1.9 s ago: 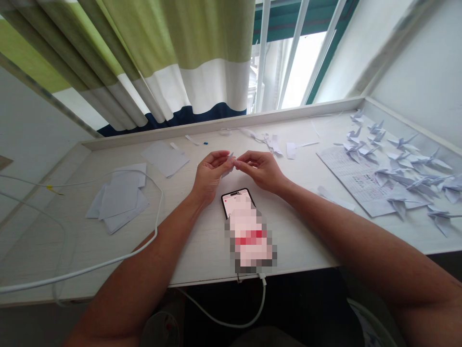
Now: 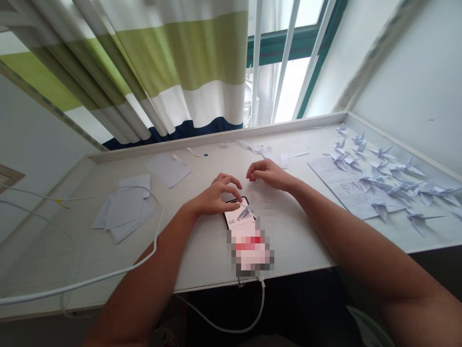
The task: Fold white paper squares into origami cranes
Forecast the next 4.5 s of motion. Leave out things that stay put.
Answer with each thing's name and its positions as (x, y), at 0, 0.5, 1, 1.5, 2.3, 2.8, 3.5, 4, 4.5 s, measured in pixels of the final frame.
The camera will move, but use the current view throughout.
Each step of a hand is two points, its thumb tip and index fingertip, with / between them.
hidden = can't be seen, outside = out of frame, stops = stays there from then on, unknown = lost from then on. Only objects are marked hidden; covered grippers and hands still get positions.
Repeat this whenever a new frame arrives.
white origami crane: (245, 209) (251, 180) (279, 157) (321, 161) (348, 180) (355, 182) (348, 181) stops
white paper square: (125, 206) (125, 206) (125, 206) (125, 206) (125, 206) (125, 206) (137, 210) (124, 213) (167, 176)
left hand: (239, 207)/(242, 205) (241, 183)/(238, 188) (264, 159)/(263, 165) (315, 158)/(309, 165) (350, 174)/(340, 174) (322, 161)/(320, 162) (102, 216)/(103, 211) (77, 219)/(87, 211) (117, 210)/(118, 206)
right hand: (252, 176)/(248, 179) (256, 173)/(263, 186) (294, 157)/(297, 168) (344, 165)/(345, 172) (369, 181)/(384, 187) (370, 183)/(376, 184) (143, 222)/(139, 212) (118, 212)/(123, 211) (170, 179)/(175, 184)

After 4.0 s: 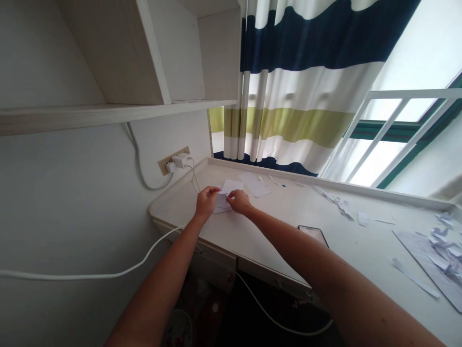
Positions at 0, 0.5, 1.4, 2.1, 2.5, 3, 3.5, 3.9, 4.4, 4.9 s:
white paper square: (222, 200) (270, 191) (328, 205) (322, 213) (325, 208) (333, 204) (324, 208) (326, 217) (328, 211) (336, 215)
white paper square: hidden hidden (335, 205) (328, 213) (329, 209) (299, 197) stops
left hand: (217, 192)/(220, 190) (246, 197)/(241, 194) (319, 199)/(312, 206) (310, 204)/(307, 201) (315, 204)/(310, 206) (301, 190)/(294, 184) (313, 203)/(312, 199) (321, 207)/(317, 204) (330, 209)/(322, 206) (335, 222)/(330, 218)
right hand: (228, 198)/(228, 199) (283, 193)/(281, 196) (349, 205)/(337, 209) (344, 211)/(337, 210) (341, 208)/(336, 214) (351, 203)/(343, 206) (343, 209)/(337, 207) (340, 211)/(340, 215) (336, 213)/(331, 212) (339, 209)/(333, 211)

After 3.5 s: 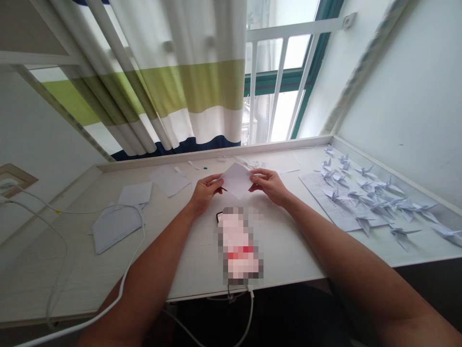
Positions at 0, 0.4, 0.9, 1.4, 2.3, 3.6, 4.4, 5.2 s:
white paper square: (237, 181) (239, 190) (238, 184) (244, 186) (243, 188) (248, 188) (248, 190) (241, 198)
left hand: (224, 180)/(225, 175) (231, 183)/(230, 179) (236, 183)/(234, 179) (244, 195)/(241, 191) (240, 190)/(238, 193) stops
right hand: (250, 177)/(248, 174) (247, 180)/(251, 184) (242, 185)/(241, 184) (243, 180)/(242, 183) (242, 168)/(241, 174) (251, 166)/(251, 171) (250, 166)/(249, 171) (240, 175)/(240, 178)

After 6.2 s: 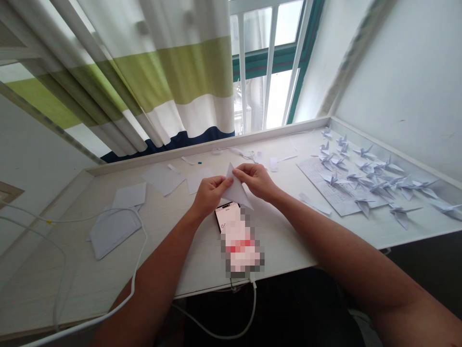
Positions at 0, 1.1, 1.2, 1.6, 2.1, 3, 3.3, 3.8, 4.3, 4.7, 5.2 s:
white paper square: (235, 189) (227, 185) (226, 185) (228, 183) (227, 185) (223, 189) (221, 189) (228, 181) (231, 181) (236, 184) (240, 187)
left hand: (234, 179)/(233, 189) (227, 172)/(228, 177) (226, 170)/(227, 177) (230, 175)/(230, 178) (228, 172)/(229, 175) (222, 168)/(223, 172) (218, 167)/(222, 175) (227, 176)/(227, 183) (229, 179)/(230, 184) (234, 182)/(234, 188) (237, 185)/(234, 193)
right hand: (231, 170)/(233, 177) (227, 176)/(231, 183) (227, 177)/(230, 183) (227, 175)/(232, 184) (226, 177)/(231, 186) (224, 185)/(235, 194) (224, 188)/(238, 197) (231, 179)/(240, 190) (234, 178)/(238, 186) (234, 174)/(237, 180) (233, 172)/(235, 178)

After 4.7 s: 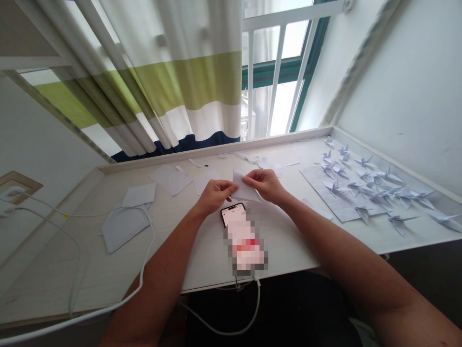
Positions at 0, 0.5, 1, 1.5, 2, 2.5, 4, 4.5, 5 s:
white paper square: (243, 187) (247, 190) (251, 195) (249, 194) (241, 187) (238, 185) (228, 174) (224, 173) (237, 184)
left hand: (242, 185)/(241, 191) (244, 188)/(241, 196) (247, 193)/(245, 198) (248, 186)/(242, 197) (241, 179)/(239, 189) (238, 178)/(236, 187) (222, 169)/(223, 172) (219, 166)/(219, 173) (217, 165)/(227, 178)
right hand: (242, 178)/(244, 183) (242, 176)/(242, 181) (243, 173)/(244, 178) (241, 173)/(242, 178) (239, 176)/(243, 185) (239, 177)/(247, 187) (248, 167)/(255, 183) (245, 178)/(241, 172) (245, 173)/(248, 179)

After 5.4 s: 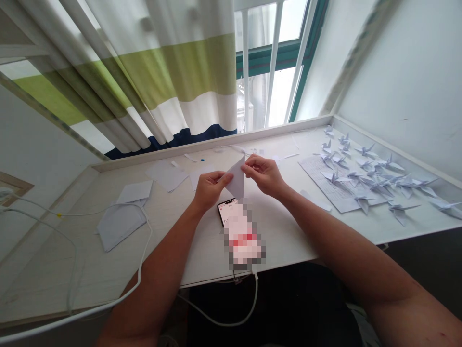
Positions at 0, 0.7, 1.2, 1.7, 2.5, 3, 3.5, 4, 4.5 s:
white paper square: (236, 178) (234, 178) (235, 181) (240, 161) (238, 157) (232, 165) (234, 163) (239, 164) (233, 167)
left hand: (234, 175)/(234, 178) (232, 172)/(228, 170) (228, 169)/(230, 174) (238, 178)/(234, 177) (236, 177)/(232, 170) (232, 172)/(230, 174) (227, 170)/(229, 166) (229, 177)/(235, 169) (232, 171)/(232, 177)
right hand: (241, 166)/(244, 171) (241, 165)/(241, 150) (239, 168)/(236, 162) (250, 156)/(256, 145) (238, 168)/(241, 170) (248, 155)/(248, 161) (247, 159)/(246, 160) (244, 161)/(244, 159) (239, 166)/(239, 168)

